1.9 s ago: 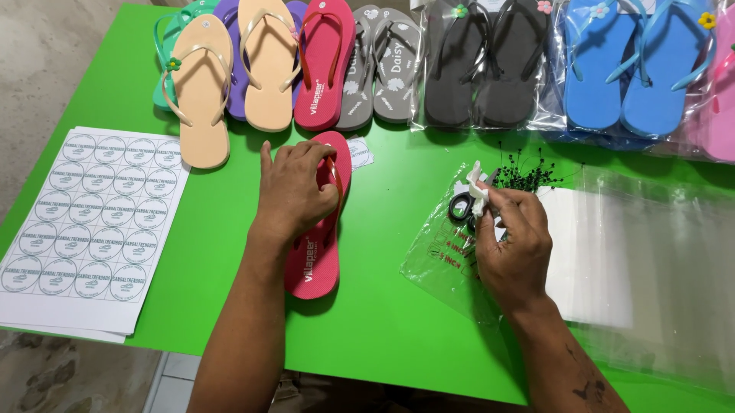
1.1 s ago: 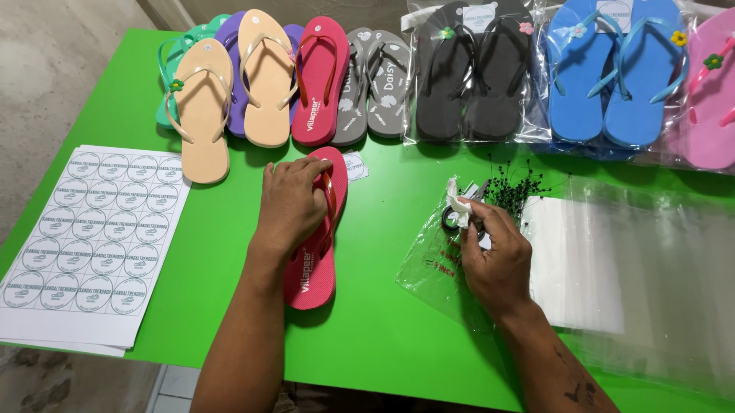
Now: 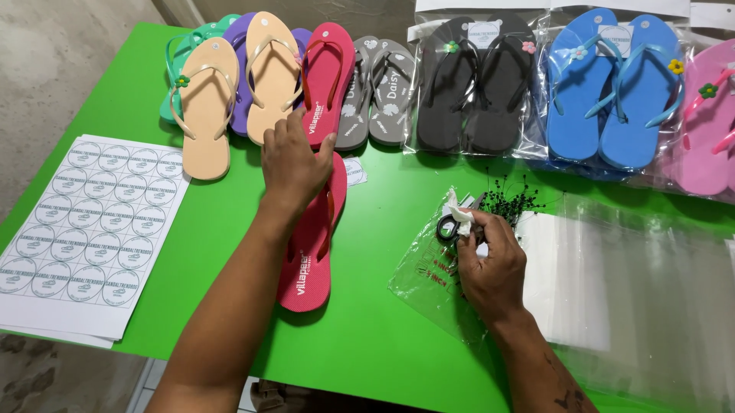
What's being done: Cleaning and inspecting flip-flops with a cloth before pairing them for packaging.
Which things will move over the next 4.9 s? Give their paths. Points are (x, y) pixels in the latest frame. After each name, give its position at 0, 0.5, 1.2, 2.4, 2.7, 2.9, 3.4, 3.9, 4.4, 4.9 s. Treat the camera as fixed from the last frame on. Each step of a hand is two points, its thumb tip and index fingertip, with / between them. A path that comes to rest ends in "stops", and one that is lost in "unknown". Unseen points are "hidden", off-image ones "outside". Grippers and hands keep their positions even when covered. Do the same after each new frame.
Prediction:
red flip-flop with white logo: (326, 84) (328, 80) (377, 101) (415, 247) (416, 246) (415, 251) (419, 243) (406, 238) (427, 270) (423, 270)
crumpled white cloth: (459, 213) (458, 216) (487, 239) (465, 261) (469, 263) (467, 252) (474, 250) (491, 252) (491, 229) (494, 236)
left hand: (331, 138)/(304, 112) (345, 127)/(306, 100) (387, 151)/(347, 106) (413, 208)/(419, 201) (418, 217)/(422, 194) (413, 209)/(418, 197) (428, 221)/(422, 196) (395, 205)/(399, 193) (449, 246)/(455, 220) (445, 235)/(455, 221)
right hand: (473, 234)/(467, 215) (473, 234)/(466, 216) (497, 237)/(481, 236) (453, 239)/(434, 247) (456, 241)/(440, 250) (447, 230)/(428, 241) (443, 238)/(440, 251) (477, 229)/(465, 256) (483, 225)/(466, 222) (478, 224)/(458, 248)

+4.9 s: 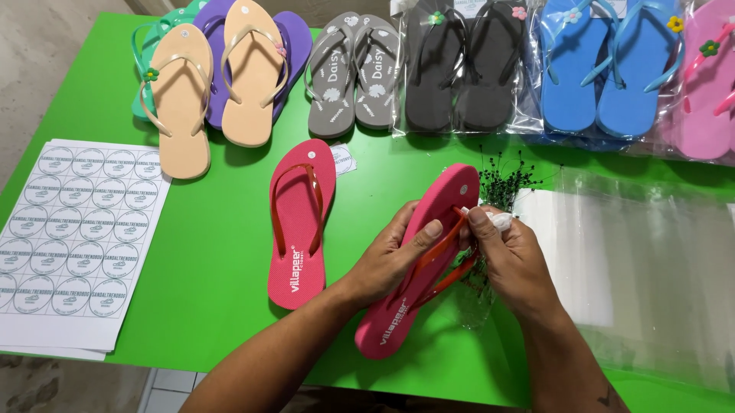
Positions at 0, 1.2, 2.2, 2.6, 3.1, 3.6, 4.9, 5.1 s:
red flip-flop with white logo: (420, 262) (382, 221) (420, 254) (412, 250) (399, 235) (427, 259) (404, 243) (404, 241)
crumpled white cloth: (493, 220) (423, 244) (493, 211) (474, 240) (460, 231) (492, 208) (435, 267) (419, 268)
left hand: (442, 222)/(451, 207) (375, 194)/(346, 171) (430, 218)/(430, 192) (402, 205)/(420, 195) (375, 190)/(386, 168) (440, 226)/(435, 183) (397, 193)/(399, 171) (390, 197)/(389, 175)
right hand: (476, 208)/(456, 234) (417, 249)/(421, 240) (495, 203)/(482, 200) (499, 201)/(457, 243) (475, 226)/(446, 218) (491, 215)/(500, 184) (442, 260)/(410, 245) (423, 267)/(404, 253)

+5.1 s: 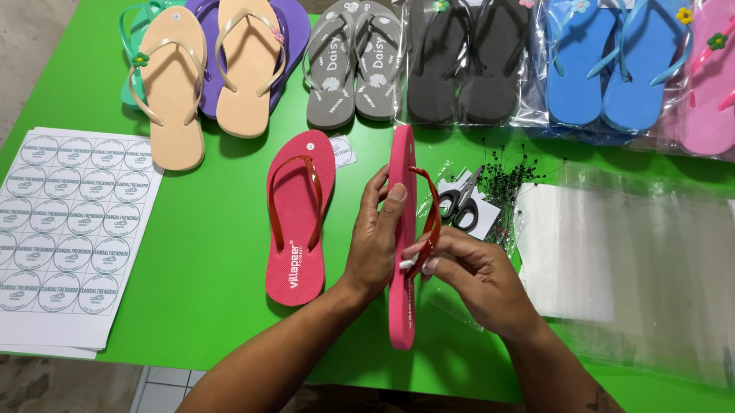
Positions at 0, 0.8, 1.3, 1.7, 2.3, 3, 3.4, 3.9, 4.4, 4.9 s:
red flip-flop with white logo: (404, 236) (422, 250) (432, 265) (432, 268) (435, 291) (435, 273) (436, 269) (430, 264) (428, 257) (425, 251)
crumpled white cloth: (420, 265) (480, 232) (498, 191) (476, 195) (463, 228) (506, 191) (504, 190) (473, 216) (474, 215) (500, 199)
left hand: (391, 191)/(389, 168) (418, 209)/(417, 176) (430, 222)/(451, 203) (442, 241)/(450, 218) (453, 277)/(469, 246) (439, 253)/(453, 216) (438, 221)/(459, 197) (426, 205)/(454, 203) (421, 209)/(446, 191) (399, 196)/(440, 189)
right hand: (425, 264)/(405, 249) (464, 224)/(468, 213) (504, 193)/(512, 181) (482, 200)/(490, 181) (468, 228)/(473, 213) (507, 197)/(518, 186) (506, 191)/(515, 184) (475, 218)/(476, 208) (475, 214)/(468, 196) (495, 200)/(505, 194)

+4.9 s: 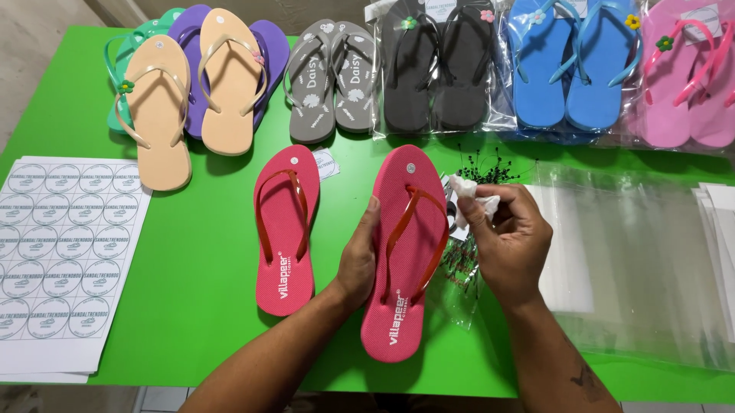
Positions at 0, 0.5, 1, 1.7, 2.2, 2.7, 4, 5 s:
red flip-flop with white logo: (405, 252) (407, 247) (398, 236) (396, 226) (374, 214) (358, 207) (347, 197) (344, 184)
crumpled white cloth: (472, 198) (430, 217) (398, 253) (434, 234) (400, 271) (385, 250) (388, 252) (379, 282)
left hand: (377, 202)/(416, 192) (394, 216)/(408, 187) (369, 200)/(404, 193) (368, 184)/(421, 195) (333, 182)/(374, 168) (314, 184)/(359, 163) (297, 184)/(372, 172) (307, 178)/(370, 165)
right hand: (466, 200)/(477, 194) (429, 223)/(434, 210) (399, 262)/(401, 258) (427, 236)/(425, 225) (396, 278)/(391, 261) (381, 272)/(392, 239) (384, 269)/(388, 237) (379, 290)/(372, 275)

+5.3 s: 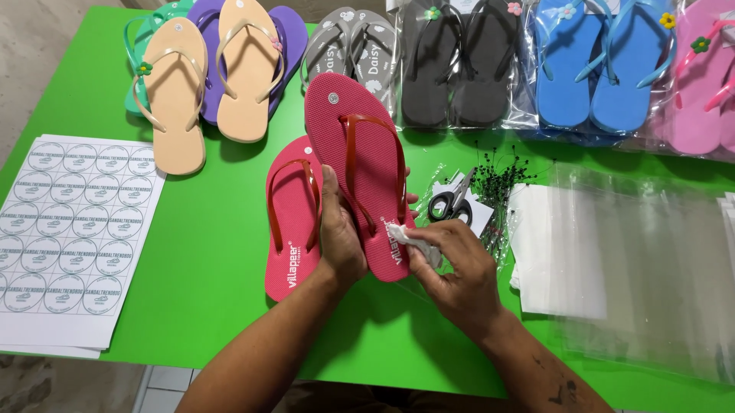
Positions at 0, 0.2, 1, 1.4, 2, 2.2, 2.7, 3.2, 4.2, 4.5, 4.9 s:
red flip-flop with white logo: (361, 177) (352, 173) (409, 195) (370, 176) (394, 188) (401, 191) (401, 215) (406, 294) (392, 269) (392, 248) (364, 216)
crumpled white cloth: (412, 243) (400, 258) (428, 256) (402, 264) (440, 230) (434, 237) (448, 248) (481, 187) (466, 197) (456, 203) (427, 237)
left hand: (326, 170)/(386, 163) (313, 167)/(381, 158) (378, 192)/(430, 182) (332, 172)/(402, 180) (352, 174)/(407, 180) (362, 186)/(410, 202) (395, 184)/(390, 187) (445, 256)/(444, 248) (422, 215)/(413, 215) (403, 189)/(397, 191) (352, 159)/(343, 165)
right hand: (413, 248)/(410, 234) (396, 270)/(396, 245) (419, 255)/(421, 244) (395, 272)/(398, 256) (437, 233)/(441, 197) (428, 241)/(430, 218) (443, 245)/(440, 236) (485, 197)/(481, 186) (463, 204)/(461, 194) (443, 213)/(444, 197) (418, 245)/(416, 227)

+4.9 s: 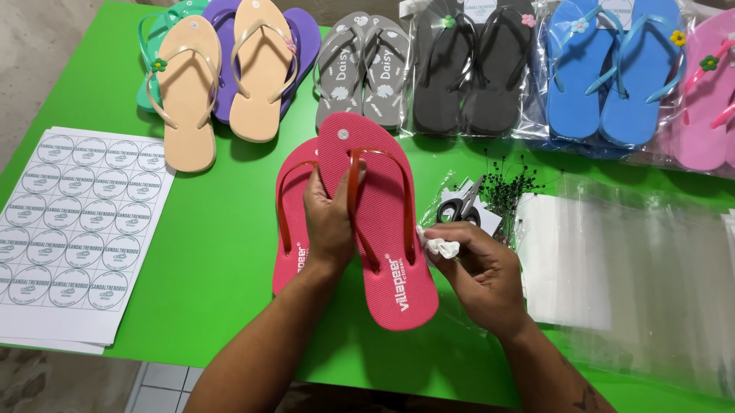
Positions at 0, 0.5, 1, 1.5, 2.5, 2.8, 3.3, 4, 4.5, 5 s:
red flip-flop with white logo: (377, 220) (339, 195) (354, 200) (369, 190) (407, 316) (415, 301) (419, 303) (419, 273) (404, 233) (356, 193)
crumpled white cloth: (439, 244) (451, 240) (508, 205) (493, 215) (471, 215) (492, 200) (501, 204) (476, 208) (453, 227) (468, 222)
left hand: (367, 164)/(357, 169) (298, 158)/(293, 158) (317, 200)/(296, 177) (345, 199)/(315, 166) (455, 278)/(445, 289) (453, 247)/(445, 260) (452, 247)/(446, 260) (433, 204)/(432, 216) (387, 169)/(389, 178) (301, 162)/(305, 162)
right hand: (430, 252)/(428, 234) (441, 247)/(438, 229) (489, 214)/(498, 199) (469, 215)/(468, 197) (468, 216)/(450, 221) (489, 202)/(467, 210) (514, 202)/(485, 205) (465, 216)/(475, 205) (444, 237)/(444, 229) (463, 228)/(464, 217)

